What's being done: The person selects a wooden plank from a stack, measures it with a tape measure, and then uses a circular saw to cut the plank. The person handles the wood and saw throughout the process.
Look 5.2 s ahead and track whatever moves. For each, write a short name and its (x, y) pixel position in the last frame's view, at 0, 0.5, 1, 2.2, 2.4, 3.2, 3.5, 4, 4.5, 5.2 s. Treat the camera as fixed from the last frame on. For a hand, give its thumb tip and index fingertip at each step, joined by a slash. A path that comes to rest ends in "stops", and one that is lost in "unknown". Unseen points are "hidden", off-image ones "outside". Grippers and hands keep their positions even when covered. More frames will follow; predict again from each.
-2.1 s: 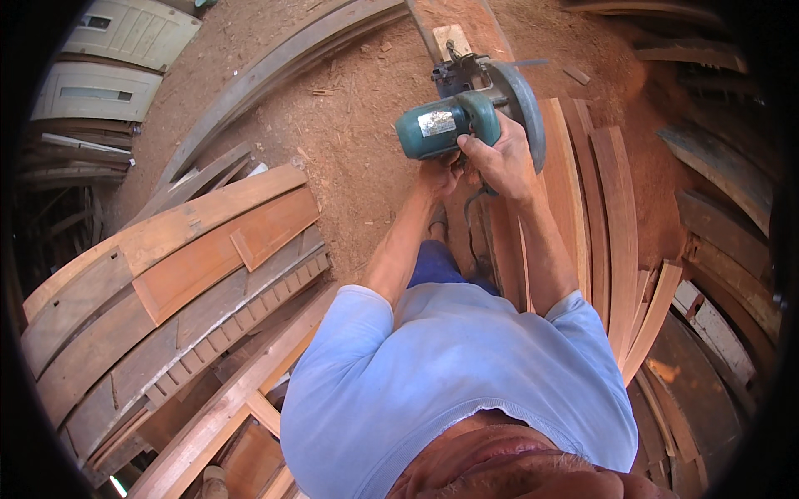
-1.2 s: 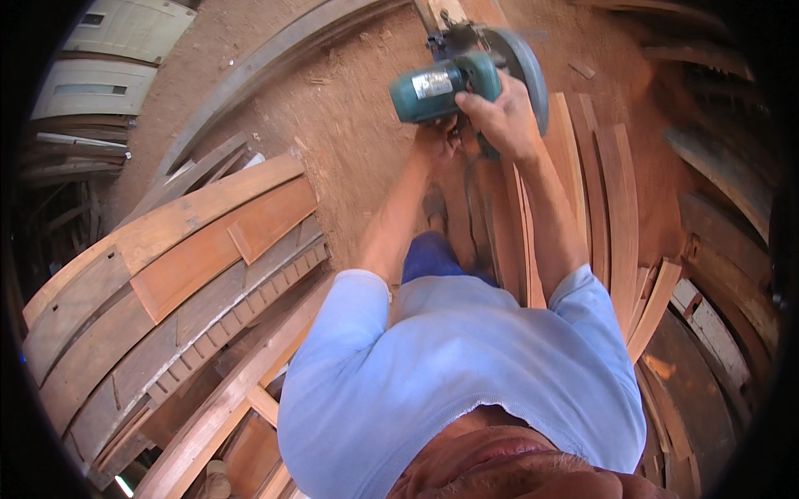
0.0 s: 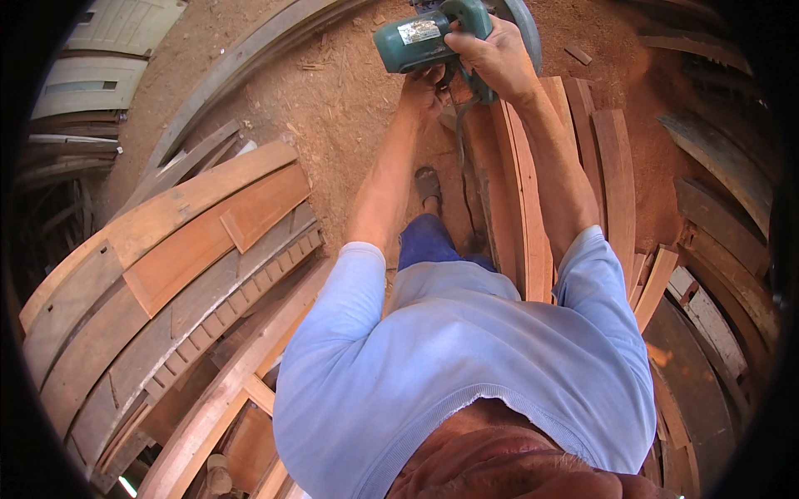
teal circular saw: (457, 27) (417, 77) (382, 165) (394, 219) (379, 217) (334, 201) (332, 183) (326, 146) (321, 139) (336, 145)
left hand: (442, 63)/(440, 49) (431, 120)/(424, 97) (393, 191)/(396, 178) (395, 251)/(389, 239) (378, 252)/(377, 244) (319, 237)/(323, 236) (328, 229)/(331, 224) (335, 212)/(332, 204) (333, 222)/(329, 213) (327, 210)/(323, 200)
right hand: (450, 40)/(453, 34) (407, 125)/(406, 98) (371, 213)/(372, 196) (384, 274)/(388, 267) (362, 266)/(367, 259) (321, 221)/(331, 209) (316, 204)/(328, 194) (309, 171)/(319, 159) (315, 162)/(321, 153) (324, 167)/(333, 158)

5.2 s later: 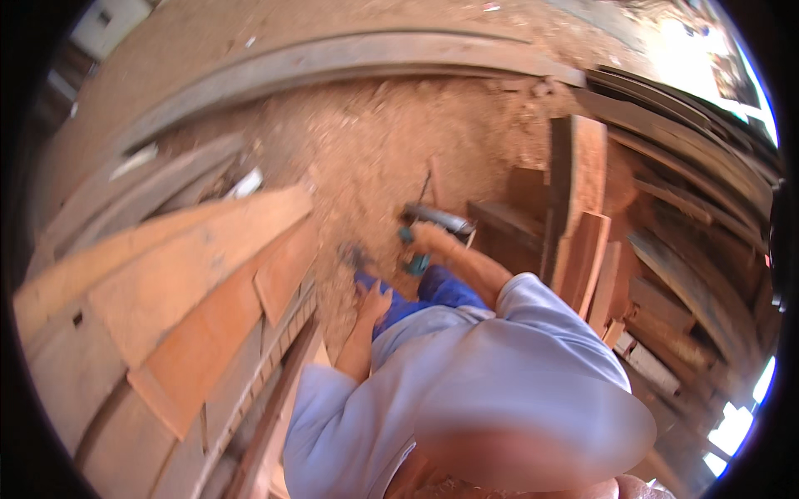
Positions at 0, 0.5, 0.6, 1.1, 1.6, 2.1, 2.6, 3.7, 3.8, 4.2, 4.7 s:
teal circular saw: (428, 232) (399, 170) (395, 162) (372, 179) (360, 198) stops
thin reddish wooden strip: (436, 185) (436, 185) (436, 185) (436, 185) (436, 185) (436, 185) (436, 185) (470, 233) (470, 241) (474, 271) (482, 325)
left hand: (391, 291)/(377, 278) (381, 298)/(366, 293) (380, 299)/(365, 295) (377, 306)/(363, 303) (370, 313)/(355, 307) (368, 310)/(354, 304) (358, 309)/(342, 298) (487, 258)/(480, 215) (499, 278)/(489, 229) (499, 276)/(502, 258) (537, 309)/(538, 303)
right hand: (409, 250)/(415, 242) (391, 192)/(391, 189) (388, 185)/(387, 181) (368, 209)/(365, 201) (360, 238)/(357, 231) (412, 197)/(420, 197) (437, 189)/(442, 189) (484, 258)/(491, 269) (486, 275)/(493, 281) (491, 323)/(499, 315) (485, 374)/(503, 362)

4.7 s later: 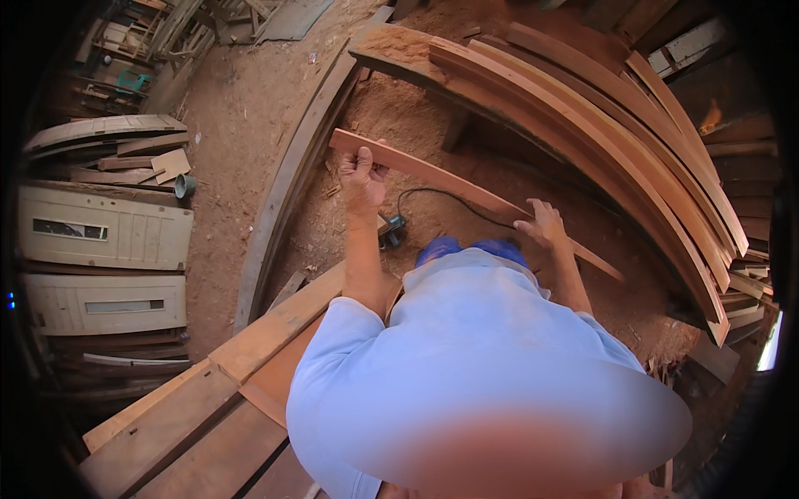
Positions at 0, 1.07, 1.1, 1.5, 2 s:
thin reddish wooden strip: (481, 197) (550, 99) (548, 102) (515, 95) (517, 89)
left hand: (364, 150)/(365, 146) (464, 100)/(451, 92) (464, 96)/(449, 88) (440, 66)/(424, 50) (435, 59)/(434, 51)
right hand: (519, 225)/(529, 201) (589, 155)/(598, 150) (585, 153)/(595, 147) (563, 147)/(577, 131) (566, 145)/(580, 126)

